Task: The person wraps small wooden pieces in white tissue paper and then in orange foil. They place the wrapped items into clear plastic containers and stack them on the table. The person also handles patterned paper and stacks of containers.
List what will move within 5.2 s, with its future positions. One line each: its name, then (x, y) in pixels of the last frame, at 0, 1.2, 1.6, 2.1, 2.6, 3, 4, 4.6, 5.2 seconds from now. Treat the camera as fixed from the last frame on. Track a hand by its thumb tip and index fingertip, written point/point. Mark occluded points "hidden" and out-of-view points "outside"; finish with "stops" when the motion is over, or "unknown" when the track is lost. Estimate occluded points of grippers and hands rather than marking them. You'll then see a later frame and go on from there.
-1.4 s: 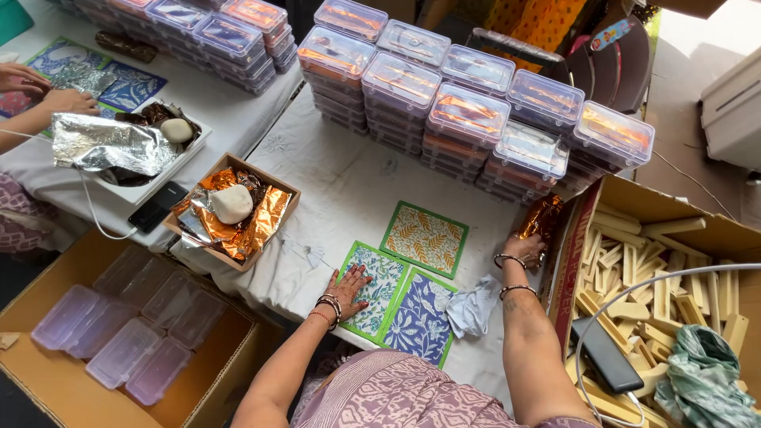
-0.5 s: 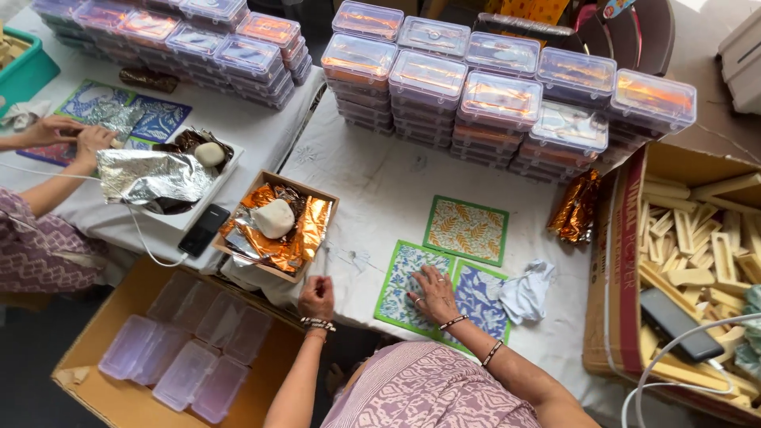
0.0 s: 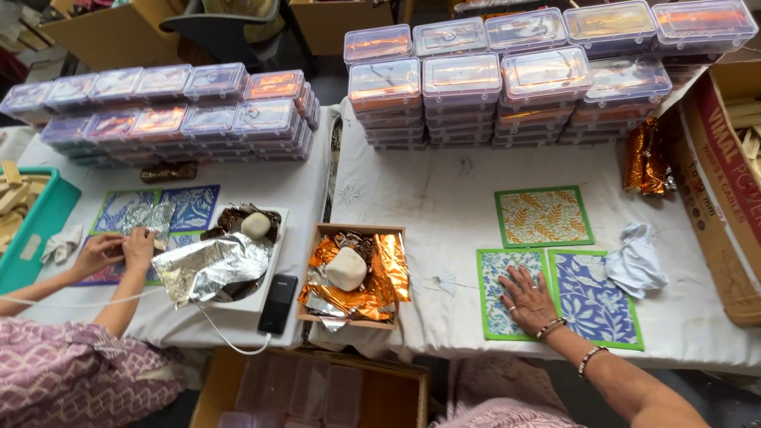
clear plastic container with hinged lid: hidden hidden hidden (214, 275) (492, 233) (582, 256) (645, 297) (618, 238) (629, 250)
left hand: (215, 338)/(209, 337) (157, 157)/(171, 153) (171, 169)/(191, 164) (203, 152)/(195, 146) (463, 237)/(458, 227) (555, 251)/(542, 230) (644, 265)/(655, 251) (586, 228)/(584, 213) (585, 238)/(579, 236)
right hand: (501, 297)/(500, 277) (476, 290)/(480, 269) (483, 291)/(485, 271) (482, 289)/(485, 271) (547, 268)/(526, 261) (637, 268)/(626, 250) (681, 248)/(662, 230) (663, 271)/(643, 261) (681, 279)/(670, 265)

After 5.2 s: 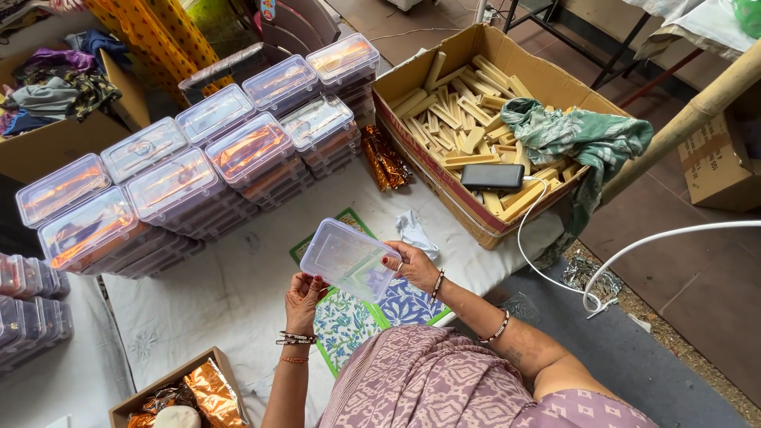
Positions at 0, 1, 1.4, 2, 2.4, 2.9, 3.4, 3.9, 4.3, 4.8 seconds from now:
clear plastic container with hinged lid: (350, 260) (354, 280) (335, 273) (353, 261) (363, 266) (350, 271) stops
small orange foil-wrapped roll: (376, 159) (376, 159) (376, 159) (376, 159) (376, 159) (376, 159) (376, 164) (383, 174) (399, 204) (403, 199)
left hand: (318, 277)/(317, 276) (333, 309)/(307, 263) (328, 280)/(286, 262) (331, 306)/(306, 258) (323, 297)/(324, 274) (320, 316)/(317, 310) (310, 317)/(311, 311) (312, 317)/(313, 311) (310, 315)/(311, 309) (300, 305)/(300, 299)
right hand: (384, 260)/(380, 246) (385, 250)/(373, 263) (370, 301)/(360, 267) (401, 228)/(392, 225) (391, 251)/(385, 250) (376, 216)/(379, 211) (375, 192)/(389, 175) (390, 205)/(398, 193) (407, 228)/(413, 212) (414, 219)/(416, 208)

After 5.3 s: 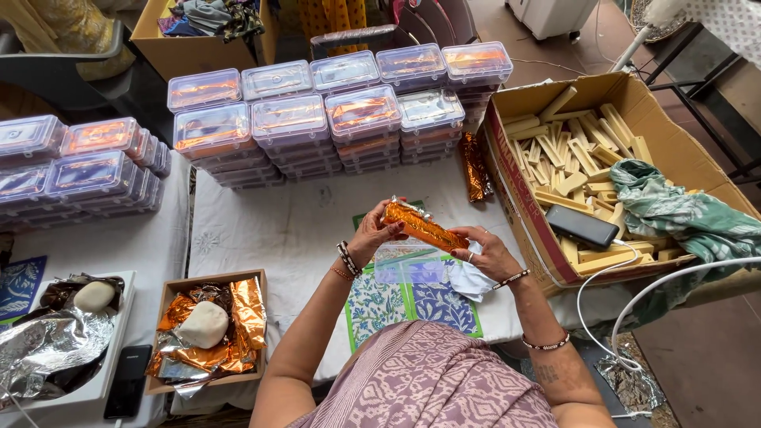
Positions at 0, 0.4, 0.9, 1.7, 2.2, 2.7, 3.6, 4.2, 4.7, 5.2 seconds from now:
small orange foil-wrapped roll: (424, 228) (420, 232) (410, 270) (410, 271) (405, 273) (406, 275) (402, 277) (400, 277) (409, 271) (409, 273)
left hand: (401, 223)/(405, 201) (398, 229)/(398, 220) (392, 276)/(388, 262) (392, 276)/(389, 264) (383, 284)/(372, 257) (389, 278)/(387, 268) (392, 286)/(378, 256) (392, 287)/(376, 262) (404, 279)/(404, 262) (401, 279)/(401, 262)
right hand: (453, 257)/(449, 232) (450, 245)/(445, 229) (431, 275)/(427, 262) (434, 273)/(428, 269) (439, 275)/(429, 269) (431, 274)/(430, 272) (427, 278)/(426, 273) (425, 272)/(421, 268) stops

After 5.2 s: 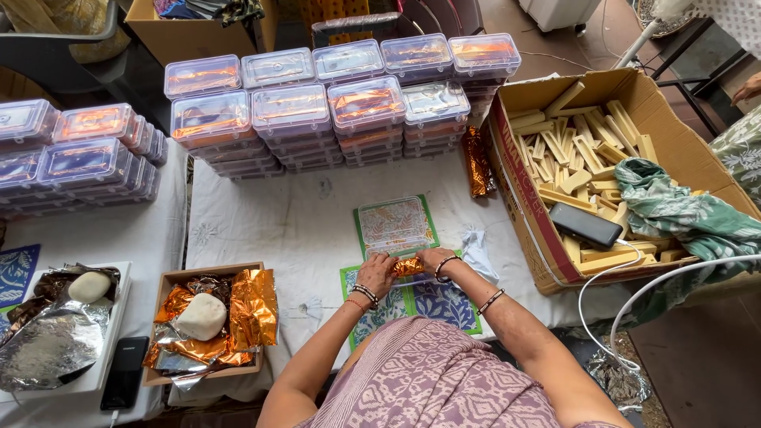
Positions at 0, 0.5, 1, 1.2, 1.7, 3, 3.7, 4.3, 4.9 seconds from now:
large orange foil-wrapped roll: (478, 162) (478, 162) (478, 162) (478, 162) (478, 162) (478, 162) (469, 143) (468, 145) (460, 179)
left hand: (396, 274)/(396, 257) (393, 289)/(390, 261) (394, 287)/(390, 260) (395, 286)/(390, 257) (394, 286)/(388, 256) (388, 281)/(387, 265) (350, 263)/(345, 255) (351, 268)/(345, 254) (302, 361)/(301, 368)
right hand: (422, 263)/(418, 259) (413, 272)/(411, 265) (416, 274)/(411, 264) (413, 271)/(410, 263) (419, 275)/(408, 260) (421, 273)/(413, 266) (458, 180)/(467, 161) (465, 174)/(472, 165) (471, 207)/(477, 191)

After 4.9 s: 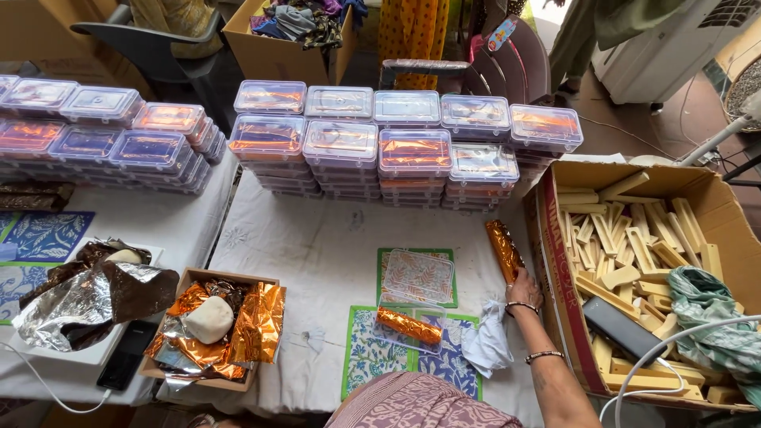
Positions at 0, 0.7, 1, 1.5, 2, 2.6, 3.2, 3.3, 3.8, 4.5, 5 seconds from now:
large orange foil-wrapped roll: (505, 252) (493, 254) (467, 279) (445, 292) (428, 278) (425, 293) (418, 304) (417, 305) (416, 304) (409, 309) (406, 309)
left hand: (298, 398)/(295, 405) (346, 367)/(341, 370) (407, 283)/(411, 256) (423, 289)/(430, 261) (418, 275)/(415, 257) (404, 292)/(401, 274) (397, 304)/(396, 292) (397, 303)/(396, 291) (395, 306)/(395, 286) (351, 296)/(327, 271) unknown
right hand: (511, 282)/(521, 267) (505, 273)/(503, 268) (502, 302)/(480, 288) (485, 315)/(456, 310) (460, 321)/(460, 293) (473, 295)/(468, 287) (444, 309)/(447, 300) (444, 308)/(448, 299) (443, 304)/(449, 298) (443, 313)/(445, 304) (440, 314)/(443, 305)

